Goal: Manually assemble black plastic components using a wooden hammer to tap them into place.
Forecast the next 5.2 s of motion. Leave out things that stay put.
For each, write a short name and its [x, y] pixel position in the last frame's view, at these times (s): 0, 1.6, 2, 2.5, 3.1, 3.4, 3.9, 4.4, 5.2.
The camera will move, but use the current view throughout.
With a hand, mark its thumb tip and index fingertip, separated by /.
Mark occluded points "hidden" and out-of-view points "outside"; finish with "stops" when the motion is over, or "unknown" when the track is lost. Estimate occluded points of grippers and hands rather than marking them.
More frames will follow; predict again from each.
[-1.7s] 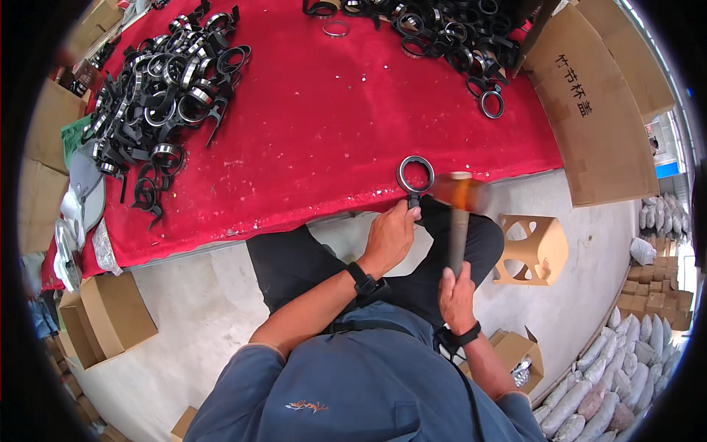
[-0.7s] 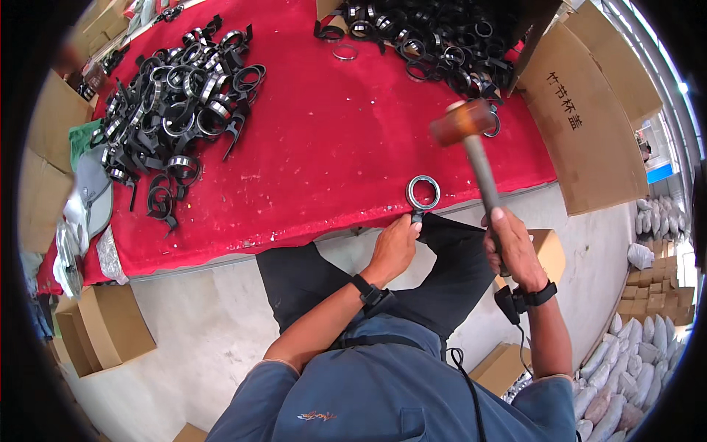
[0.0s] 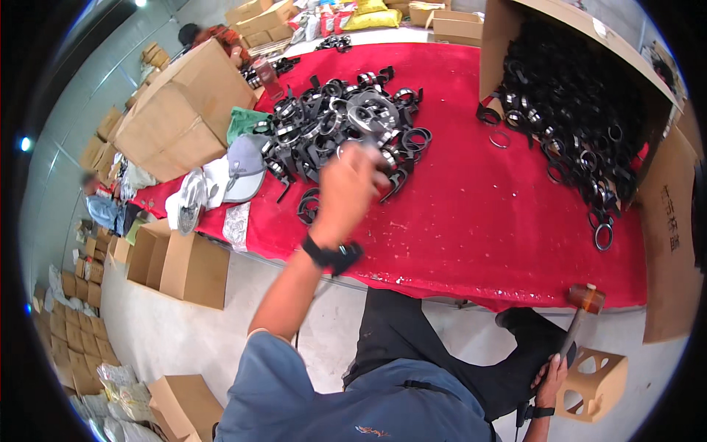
wooden mallet with amber head: [578, 320] [568, 316] [571, 316] [573, 323] [549, 330] [607, 333] [591, 318] [575, 269] [657, 261]
black plastic ring with metal band: hidden [465, 214] [468, 210] [474, 207] [511, 284] [514, 282] [522, 283] [526, 286] [521, 305]
left hand: [371, 155]/[374, 161] [476, 182]/[466, 181] [499, 227]/[465, 233] [488, 243]/[476, 249] [515, 310]/[509, 315] [517, 309]/[507, 314] [523, 309]/[512, 317] [525, 314]/[512, 320] [513, 321]/[514, 310]
right hand: [558, 354]/[551, 360] [547, 350]/[539, 356] [548, 350]/[542, 357] [551, 355]/[542, 364] [528, 371]/[524, 370] [563, 368]/[558, 365] [556, 359]/[567, 352] [571, 337]/[577, 332] [629, 335]/[617, 333]

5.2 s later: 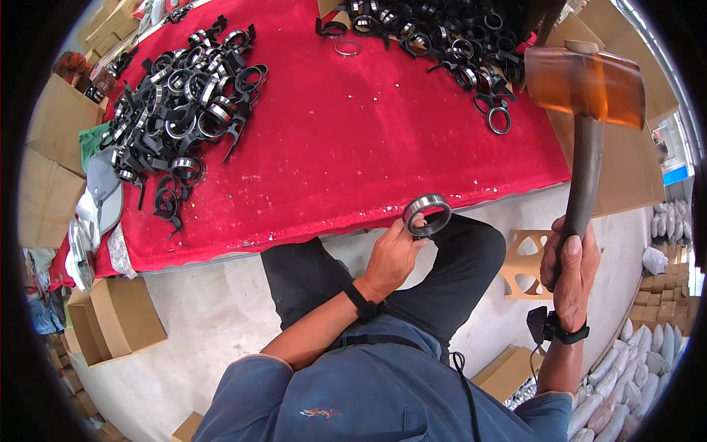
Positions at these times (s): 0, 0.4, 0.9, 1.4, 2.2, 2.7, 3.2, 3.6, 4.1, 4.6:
wooden mallet with amber head: [587, 144] [592, 150] [508, 183] [507, 216] [480, 235] [481, 226] [488, 221] [492, 221] [493, 217] [498, 229]
black plastic ring with metal band: [426, 217] [420, 243] [313, 148] [221, 81] hidden hidden hidden hidden hidden hidden
black plastic ring with metal band: hidden hidden hidden hidden hidden hidden [350, 72] [323, 134] [333, 150] [340, 148]
black plastic ring with metal band: hidden hidden hidden hidden hidden [392, 68] [349, 75] stops
black plastic ring with tab: hidden hidden hidden hidden hidden [419, 57] [404, 61] stops
black plastic ring with metal band: hidden hidden hidden hidden hidden [431, 82] [436, 97] stops
black plastic ring with metal band: hidden hidden hidden hidden [458, 84] [455, 101] [453, 125] stops
left hand: [422, 237]/[419, 225] [421, 246]/[425, 225] [320, 192]/[329, 190] [229, 83]/[236, 87] [428, 41]/[446, 21] [377, 79]/[384, 68] [346, 65]/[327, 65] [330, 114]/[303, 133] [353, 161]/[310, 178] [361, 177]/[359, 187]
right hand: [576, 232]/[555, 227] [579, 240]/[554, 230] [512, 243]/[504, 253] [500, 260]/[492, 264] [471, 264]/[463, 276] [470, 261]/[466, 274] [474, 260]/[468, 271] [476, 260]/[469, 271] [477, 256]/[470, 263] [482, 265]/[475, 269]

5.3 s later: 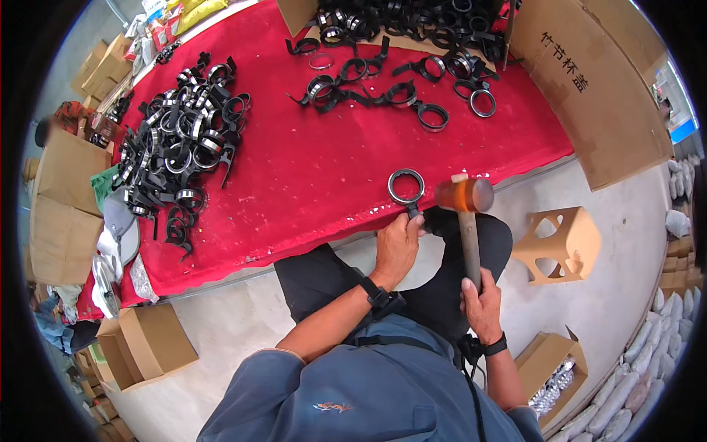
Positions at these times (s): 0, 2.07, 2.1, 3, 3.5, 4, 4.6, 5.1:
wooden mallet with amber head: [467, 223] [484, 199] [483, 199] [482, 198] [482, 199] [453, 222] [501, 171] [526, 73]
black plastic ring with metal band: [407, 189] [145, 131] [142, 131] hidden hidden hidden hidden hidden
black plastic ring with metal band: [329, 99] [329, 99] [329, 99] [316, 103] [351, 205] [394, 195] stops
left hand: [418, 216]/[417, 223] [157, 143]/[155, 152] [148, 141]/[139, 149] [345, 120]/[336, 112] [369, 241]/[375, 237] [404, 227]/[402, 231] [406, 226]/[396, 235] [405, 227]/[396, 236]
right hand: [464, 279]/[467, 274] [485, 242]/[480, 252] [484, 243]/[479, 252] [482, 241]/[477, 248] [478, 248]/[475, 254] [463, 276]/[465, 275] [486, 255]/[491, 245] [525, 184]/[515, 186]

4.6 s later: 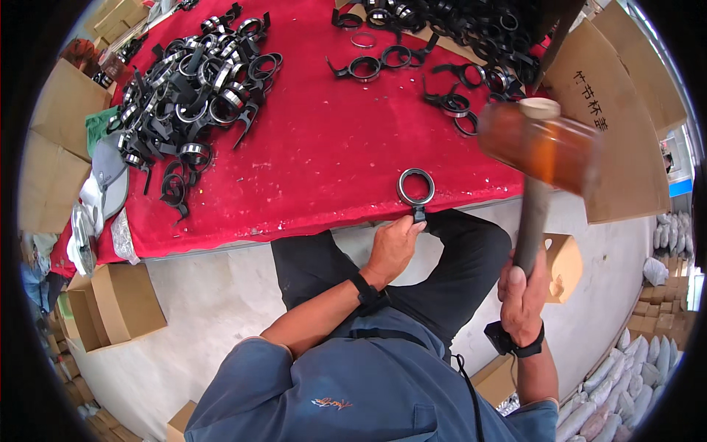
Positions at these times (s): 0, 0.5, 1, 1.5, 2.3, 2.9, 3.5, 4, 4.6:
wooden mallet with amber head: [535, 193] [583, 118] [539, 167] [502, 202] [501, 209] [499, 212] [492, 206] [489, 211] [471, 218]
black plastic ring with metal band: [416, 189] [420, 192] [419, 199] [393, 226] [158, 50] hidden hidden hidden hidden
black plastic ring with metal band: [362, 69] [362, 69] [362, 69] [362, 69] [362, 69] [345, 65] [360, 144] [376, 192] [400, 194]
left hand: [423, 224]/[410, 231] [423, 225]/[411, 232] [413, 237]/[408, 228] [376, 231]/[386, 218] [165, 44]/[151, 47] [324, 81]/[322, 77] [357, 169]/[365, 177] [386, 223]/[393, 225] [402, 223]/[407, 229]
right hand: [509, 266]/[510, 258] [562, 211]/[547, 210] [535, 229]/[514, 236] [494, 244]/[483, 251] [494, 249]/[482, 256] [487, 250]/[477, 257] [482, 244]/[472, 254] [480, 252]/[476, 266] [468, 272]/[472, 266]

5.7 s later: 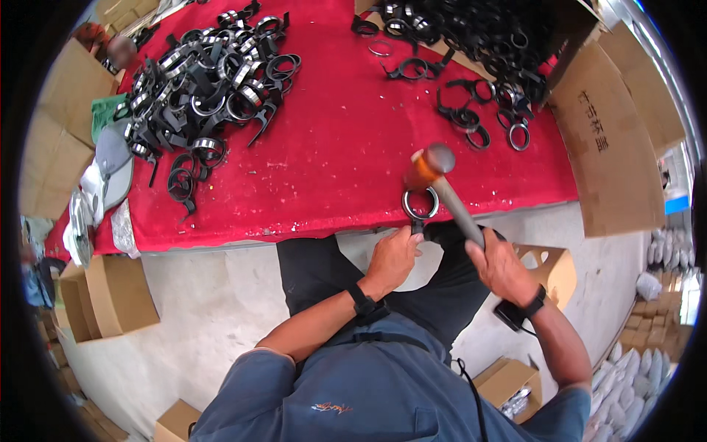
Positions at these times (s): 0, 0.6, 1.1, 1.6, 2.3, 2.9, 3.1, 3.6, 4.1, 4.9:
wooden mallet with amber head: [447, 193] [507, 204] [492, 208] [484, 212] [482, 214] [489, 218] [491, 219] [488, 216] [474, 233] [554, 214]
black plastic ring with metal band: [420, 204] [398, 221] [397, 238] [248, 78] hidden hidden hidden hidden hidden hidden
black plastic ring with metal band: [412, 70] [412, 70] [412, 70] [412, 70] [412, 70] [364, 64] [360, 92] [410, 196] [410, 199] [417, 198]
left hand: [416, 235]/[413, 241] [394, 245]/[401, 225] [384, 240]/[398, 220] [256, 125]/[259, 124] [362, 74]/[365, 60] [365, 89]/[354, 86] [358, 111]/[348, 116] [402, 232]/[400, 231] [418, 230]/[418, 231] [424, 231]/[416, 240]
right hand: [471, 247]/[483, 242] [502, 252]/[491, 261] [491, 254]/[483, 262] [485, 252]/[478, 260] [482, 255]/[475, 264] [483, 259]/[475, 266] [485, 260]/[477, 267] [483, 257]/[478, 269] [471, 276]/[470, 282] [501, 267]/[508, 261]

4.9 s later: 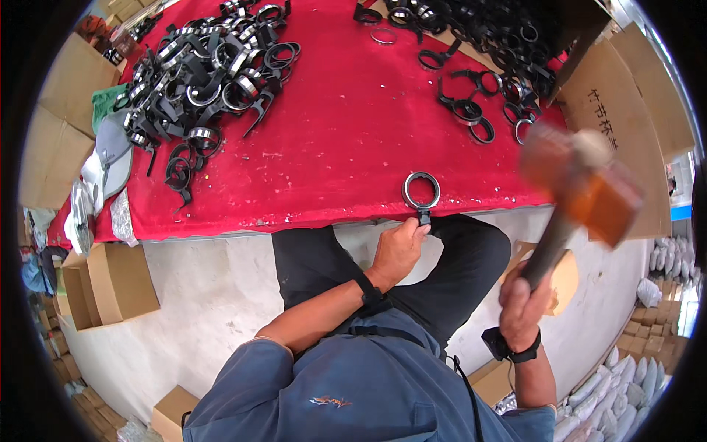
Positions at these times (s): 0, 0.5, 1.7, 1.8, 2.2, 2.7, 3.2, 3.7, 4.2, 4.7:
wooden mallet with amber head: [561, 221] [478, 174] [496, 205] [496, 205] [495, 207] [498, 210] [499, 213] [502, 225] [499, 215] [478, 208]
black plastic ring with metal band: [421, 192] [427, 195] [398, 229] [399, 234] [397, 217] [159, 41] hidden hidden hidden hidden
black plastic ring with metal band: [369, 17] [369, 17] [369, 17] [369, 17] [369, 17] [369, 17] [369, 17] [360, 19] [371, 46] [389, 183]
left hand: [426, 226]/[417, 235] [428, 231]/[418, 236] [383, 231]/[396, 213] [384, 230]/[396, 214] [384, 234]/[394, 210] [168, 35]/[163, 42] [348, 26]/[347, 11] [347, 22]/[345, 23] [351, 55]/[351, 63] [387, 219]/[393, 216]
right hand: [502, 271]/[510, 265] [506, 241]/[513, 239] [491, 246]/[484, 255] [489, 246]/[484, 257] [489, 248]/[484, 258] [491, 250]/[484, 257] [491, 252]/[481, 261] [494, 259]/[483, 268] [488, 254]/[480, 263] [470, 257]/[465, 264]

